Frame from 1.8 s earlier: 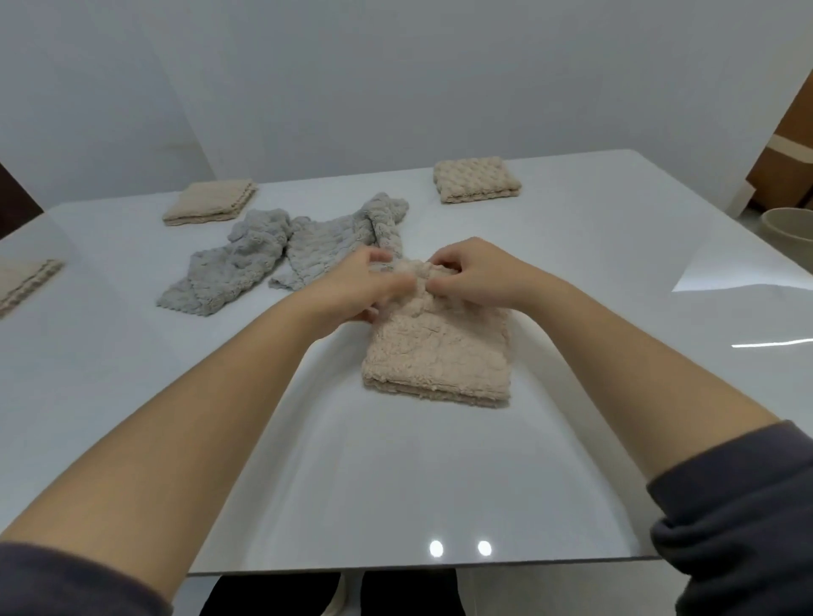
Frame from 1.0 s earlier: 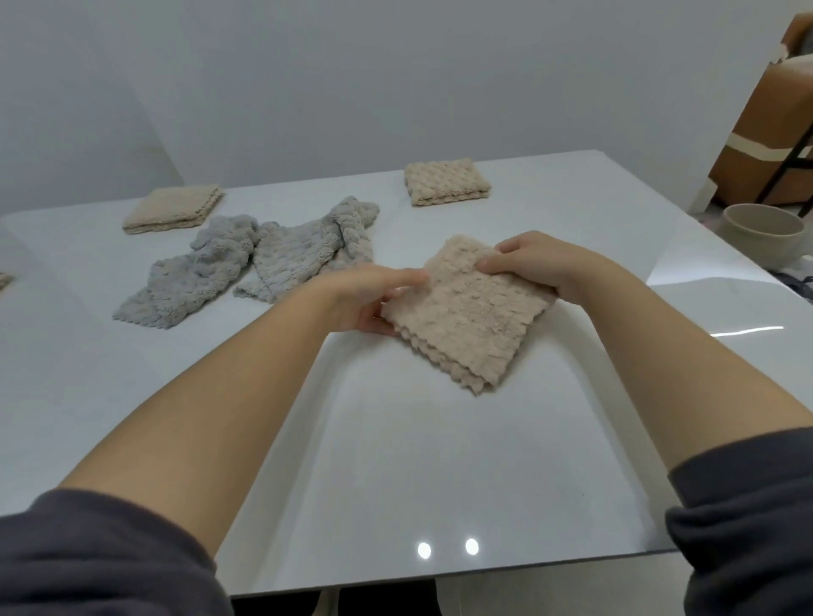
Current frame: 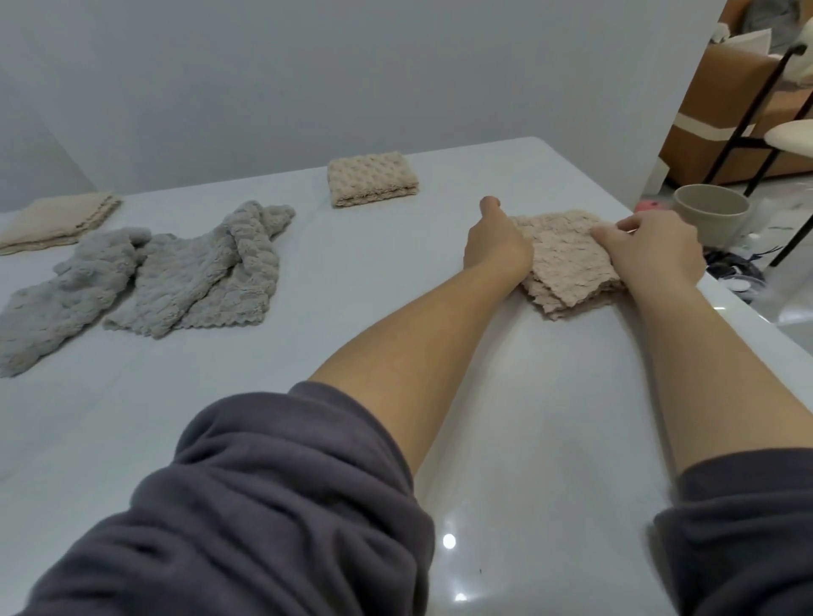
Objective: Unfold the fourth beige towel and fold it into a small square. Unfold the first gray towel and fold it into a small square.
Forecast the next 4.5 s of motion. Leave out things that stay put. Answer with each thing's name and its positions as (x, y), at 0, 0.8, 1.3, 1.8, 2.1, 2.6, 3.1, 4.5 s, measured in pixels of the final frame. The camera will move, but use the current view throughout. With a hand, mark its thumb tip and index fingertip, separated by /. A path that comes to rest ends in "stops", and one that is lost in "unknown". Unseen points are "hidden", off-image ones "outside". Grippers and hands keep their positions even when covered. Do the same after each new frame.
beige textured towel: (567, 262) (567, 258) (595, 237) stops
gray textured towel: (70, 296) (70, 296) (70, 296) (70, 296) (89, 288) (101, 314) (98, 331) (92, 339)
left hand: (503, 247)/(492, 205) (536, 248)/(524, 218) (380, 295)/(365, 248) (95, 358)/(84, 305) (55, 340)/(53, 324) (18, 325)/(2, 320) outside (83, 370)/(73, 306)
right hand: (595, 222)/(617, 225) (590, 232)/(594, 214) (466, 256)/(468, 229) (183, 329)/(193, 297) (107, 350)/(119, 312) (136, 328)/(157, 293) (132, 338)/(127, 303) (70, 345)/(59, 336)

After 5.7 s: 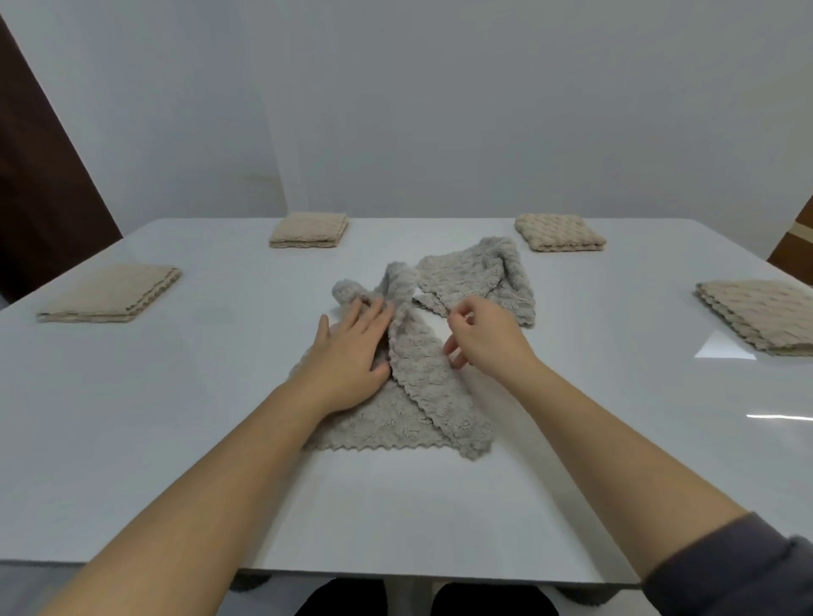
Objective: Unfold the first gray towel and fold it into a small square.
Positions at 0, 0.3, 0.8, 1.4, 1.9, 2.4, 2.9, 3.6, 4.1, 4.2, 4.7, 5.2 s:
gray textured towel: (391, 375) (397, 390) (395, 405) (404, 411) (406, 433) (434, 429) (438, 436) (433, 435) stops
left hand: (390, 354)/(392, 299) (403, 373)/(416, 335) (364, 327)/(344, 312) (392, 353)/(385, 304) (398, 392)/(384, 346) (427, 387)/(404, 344) (429, 395)/(406, 350) (396, 354)/(384, 322) (414, 393)/(405, 345) (412, 416)/(406, 368) (373, 470)/(372, 399) (360, 567)/(380, 480)
right hand: (454, 314)/(447, 323) (428, 315)/(438, 323) (423, 346)/(438, 351) (460, 331)/(472, 300) (427, 382)/(446, 341) (453, 377)/(465, 332) (458, 388)/(470, 342) (447, 354)/(465, 321) (423, 390)/(431, 346) (423, 411)/(428, 363) (482, 461)/(485, 390) (485, 589)/(463, 479)

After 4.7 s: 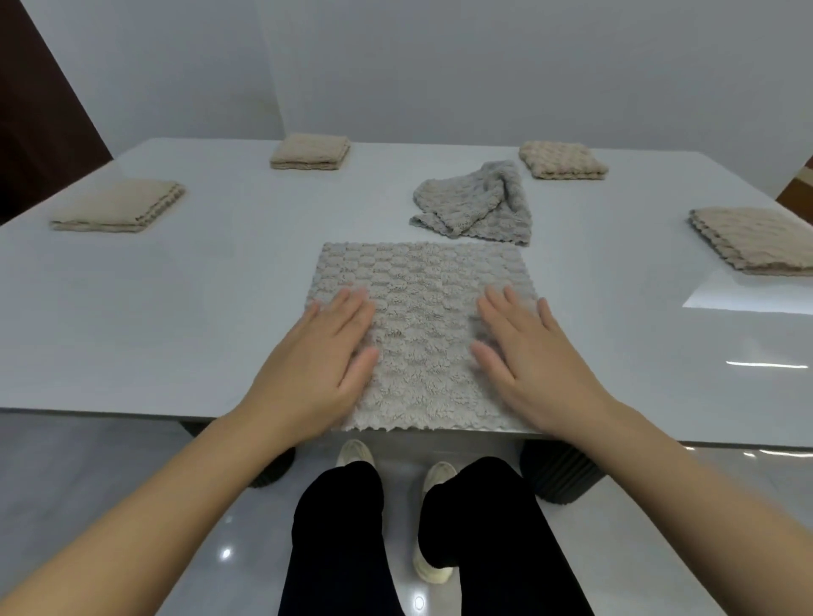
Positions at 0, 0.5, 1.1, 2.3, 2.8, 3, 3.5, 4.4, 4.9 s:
gray textured towel: (424, 330) (424, 330) (421, 308) (423, 284) (419, 282) (417, 285) (424, 283) stops
left hand: (377, 345)/(375, 294) (365, 423)/(382, 361) (317, 323)/(332, 318) (334, 230)/(334, 231) (315, 244)/(323, 217) (404, 247)/(403, 219) (384, 266)/(370, 235) (375, 266)/(370, 235) (377, 265)/(370, 238)
right hand: (471, 341)/(478, 290) (468, 441)/(454, 364) (520, 335)/(511, 331) (507, 234)/(507, 245) (504, 234)/(511, 216) (504, 236)/(508, 218) (509, 237)/(509, 224) (409, 264)/(412, 238) (448, 263)/(455, 237)

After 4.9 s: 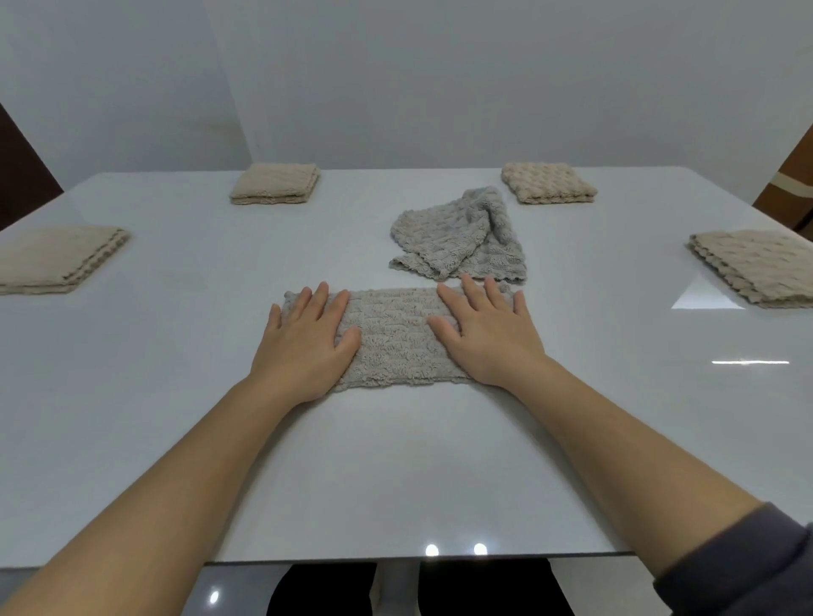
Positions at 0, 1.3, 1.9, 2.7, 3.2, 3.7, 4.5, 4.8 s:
gray textured towel: (404, 337) (404, 337) (412, 335) (394, 332) (425, 327) (436, 333) (424, 349) (418, 369)
left hand: (351, 321)/(342, 287) (268, 332)/(243, 340) (308, 325)/(285, 341) (359, 243)/(364, 277) (394, 297)/(396, 264) (428, 314)/(421, 277) (376, 300)/(382, 290) (372, 332)/(376, 303)
right hand: (434, 314)/(440, 280) (480, 308)/(480, 272) (398, 319)/(396, 286) (409, 255)/(388, 272) (441, 289)/(416, 300) (458, 287)/(473, 296) (423, 302)/(417, 279) (407, 323)/(401, 286)

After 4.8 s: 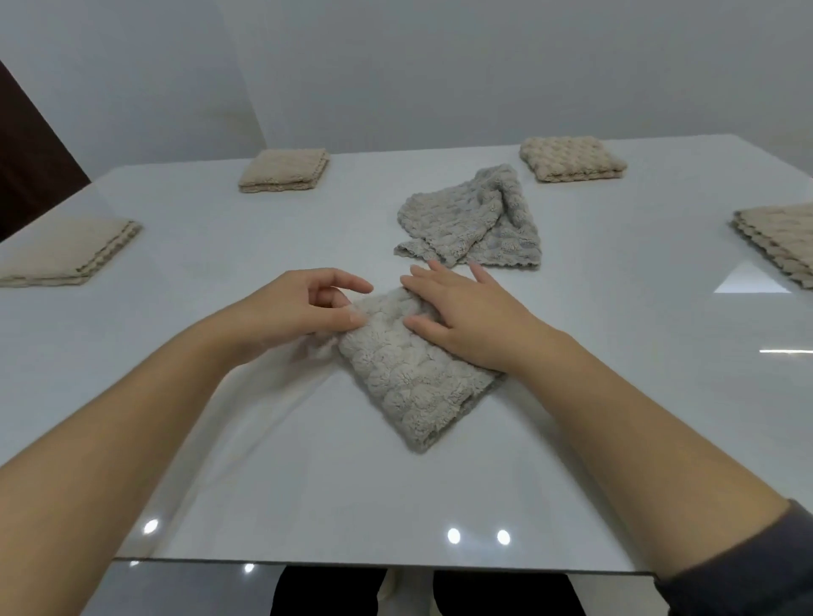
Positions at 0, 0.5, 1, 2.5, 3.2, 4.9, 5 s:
gray textured towel: (419, 362) (419, 363) (421, 362) (412, 358) (418, 326) stops
left hand: (369, 324)/(375, 292) (382, 331)/(368, 316) (385, 320)/(366, 328) (350, 313)/(326, 331) (365, 307)/(365, 307) unknown
right hand: (407, 313)/(403, 274) (419, 308)/(405, 280) (419, 307)/(405, 280) (416, 307)/(406, 279) (421, 297)/(422, 265) stops

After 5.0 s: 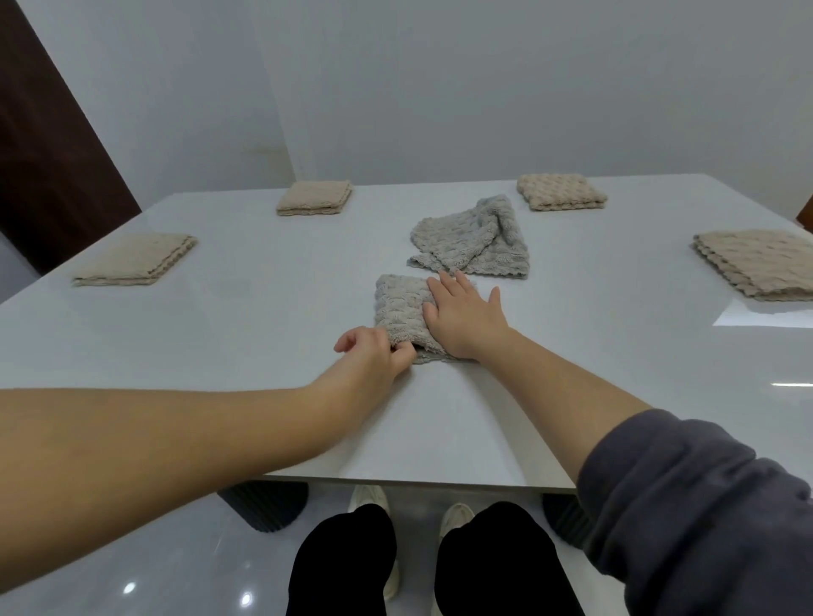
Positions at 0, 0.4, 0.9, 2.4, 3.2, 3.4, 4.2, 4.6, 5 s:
left hand: (364, 363)/(341, 354) (377, 355)/(364, 337) (404, 329)/(386, 305) (408, 312)/(411, 277) (408, 310)/(400, 280) (408, 307)/(400, 277) (401, 315)/(395, 283) (415, 296)/(406, 260) (418, 309)/(403, 274)
right hand: (431, 299)/(432, 275) (429, 299)/(432, 275) (431, 299)/(433, 275) (422, 311)/(430, 277) (421, 288)/(424, 284) (409, 301)/(404, 277) (416, 304)/(420, 273) (430, 308)/(437, 278) (431, 308)/(445, 275)

